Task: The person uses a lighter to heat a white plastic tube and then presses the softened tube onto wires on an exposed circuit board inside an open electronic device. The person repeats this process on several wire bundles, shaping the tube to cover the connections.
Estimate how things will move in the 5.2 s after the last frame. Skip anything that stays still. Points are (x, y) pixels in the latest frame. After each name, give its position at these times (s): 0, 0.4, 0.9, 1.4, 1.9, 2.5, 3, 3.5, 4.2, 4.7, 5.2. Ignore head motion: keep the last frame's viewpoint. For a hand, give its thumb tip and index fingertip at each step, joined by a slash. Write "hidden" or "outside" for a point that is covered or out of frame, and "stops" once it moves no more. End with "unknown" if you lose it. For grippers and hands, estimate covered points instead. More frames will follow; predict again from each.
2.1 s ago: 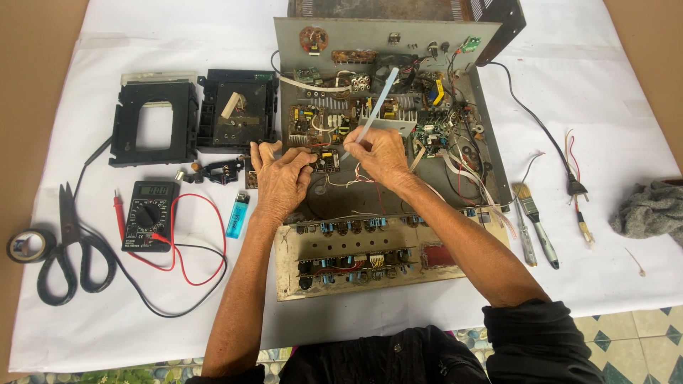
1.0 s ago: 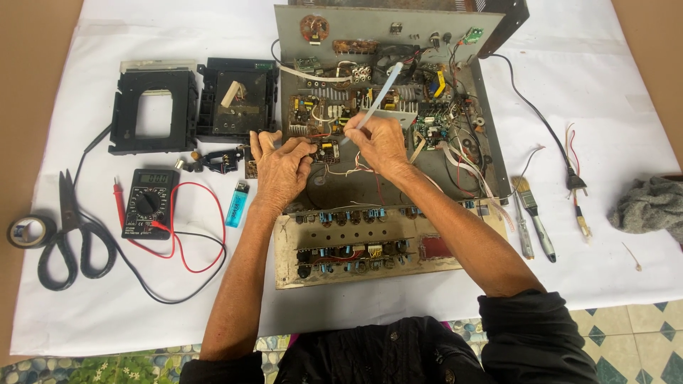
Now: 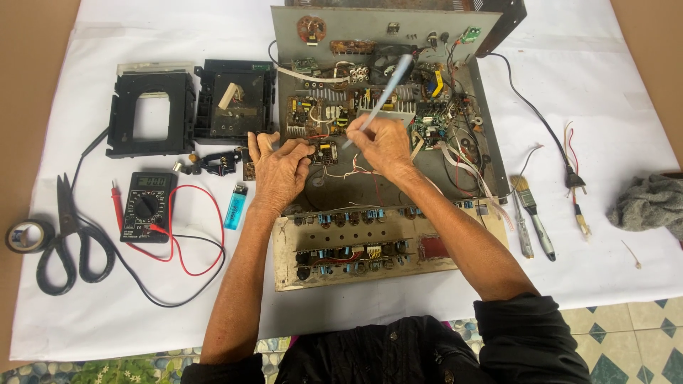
translucent white plastic tube: (377, 106) (369, 111) (372, 107) (367, 108) (367, 111) (371, 107) (367, 108) (367, 104) (368, 109) (363, 111) (359, 111)
right hand: (351, 135)/(348, 132) (347, 141)/(345, 139) (347, 132)/(343, 130) (341, 135)/(340, 134) (341, 133)/(338, 132) (346, 129)/(343, 128) (342, 133)/(340, 133) (344, 136)/(342, 137) (344, 139)/(341, 140) stops

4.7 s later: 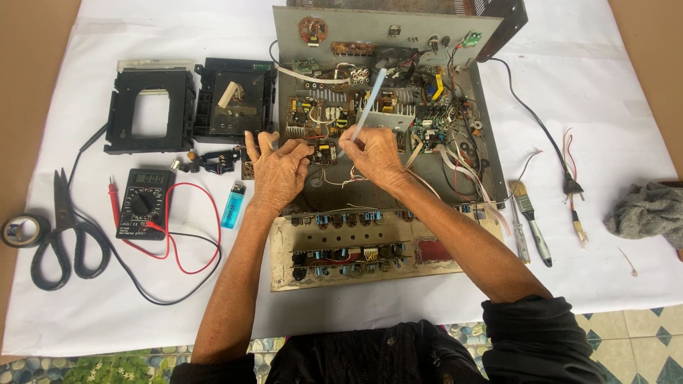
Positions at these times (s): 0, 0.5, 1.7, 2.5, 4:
translucent white plastic tube: (365, 113) (361, 113) (363, 114) (402, 101) (373, 98)
right hand: (344, 143)/(340, 144) (342, 141)/(338, 141) (344, 141)/(341, 141) (359, 122)/(355, 123) (341, 132)/(339, 133)

